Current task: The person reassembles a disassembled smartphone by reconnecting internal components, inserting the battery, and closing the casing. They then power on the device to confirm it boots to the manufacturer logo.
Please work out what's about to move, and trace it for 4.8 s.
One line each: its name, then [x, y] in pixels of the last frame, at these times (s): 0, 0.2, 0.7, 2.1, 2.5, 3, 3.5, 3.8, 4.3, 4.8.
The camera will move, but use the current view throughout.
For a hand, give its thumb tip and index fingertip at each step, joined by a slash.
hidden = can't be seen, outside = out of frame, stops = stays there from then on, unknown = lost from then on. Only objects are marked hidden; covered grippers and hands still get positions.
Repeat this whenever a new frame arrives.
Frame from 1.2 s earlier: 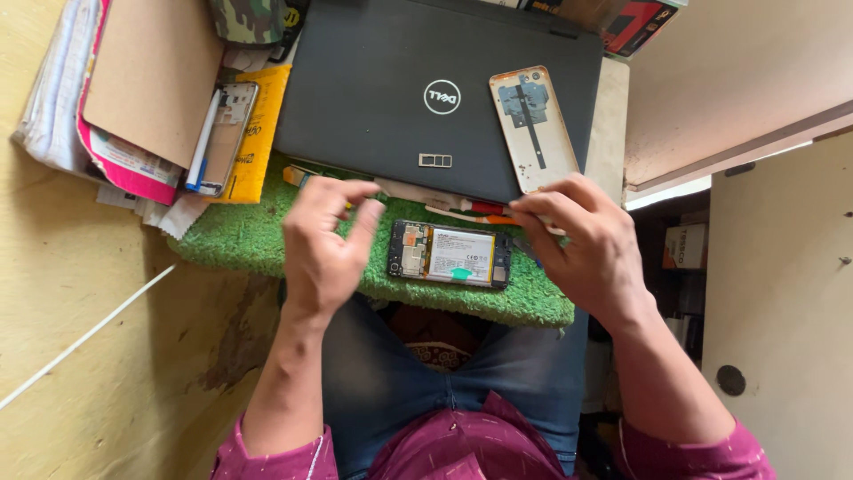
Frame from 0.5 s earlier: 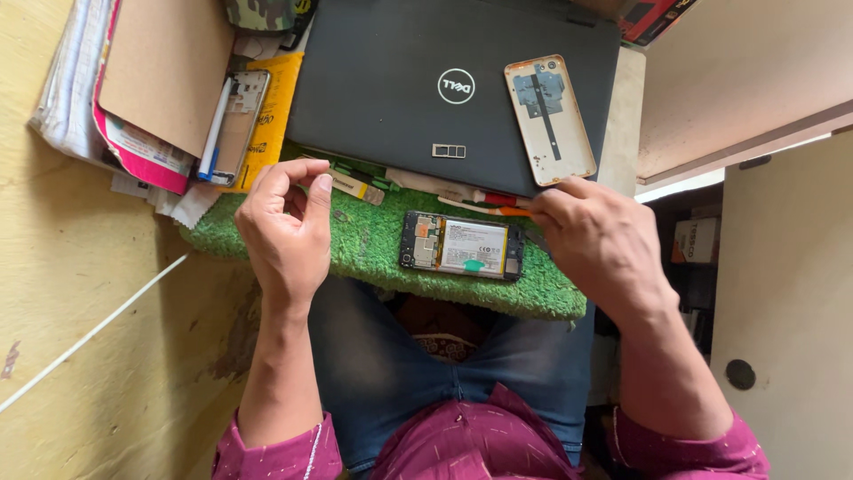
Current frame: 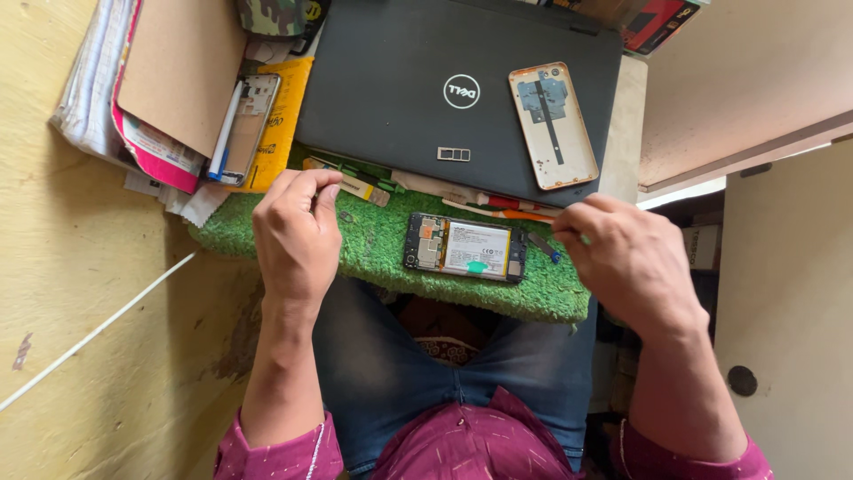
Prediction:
red and white screwdriver: [503, 203] [503, 203] [503, 203] [493, 213] [667, 157] [616, 153] [611, 149] [620, 147] [627, 181] [583, 225]
left hand: [335, 178]/[335, 171] [352, 184]/[352, 174] [478, 210]/[459, 194] [485, 211]/[484, 202] [498, 254]/[492, 230] [483, 288]/[491, 252] [485, 288]/[492, 250] [485, 290]/[493, 250] [488, 291]/[495, 249] [492, 293]/[496, 251]
right hand: [558, 230]/[564, 228] [583, 226]/[586, 222] [519, 217]/[507, 198] [500, 220]/[498, 203] [632, 165]/[694, 127] [601, 161]/[641, 120] [597, 155]/[633, 116] [607, 154]/[647, 114] [619, 190]/[658, 152] [577, 236]/[605, 193]

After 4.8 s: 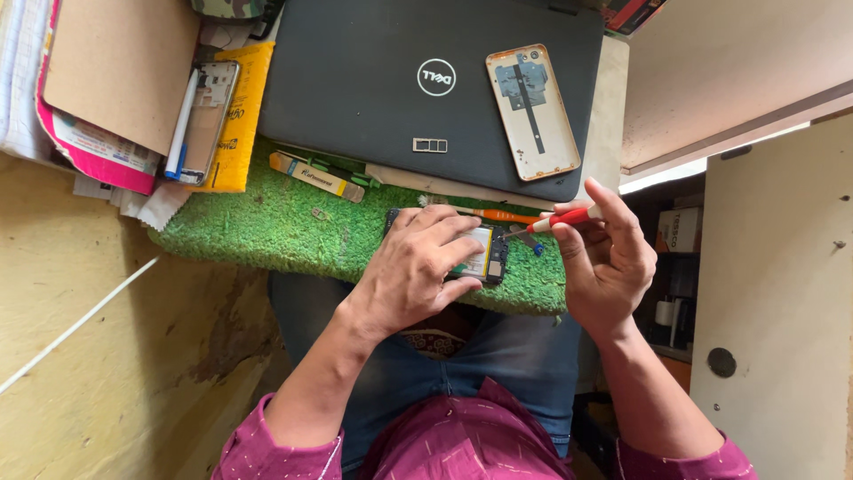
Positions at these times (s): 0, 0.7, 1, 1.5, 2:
red and white screwdriver: [566, 217] [558, 219] [555, 221] [536, 225] hidden
right hand: [561, 226]/[588, 182] [549, 226]/[575, 182] [546, 230]/[572, 184] [522, 231]/[543, 190] [500, 226]/[513, 188]

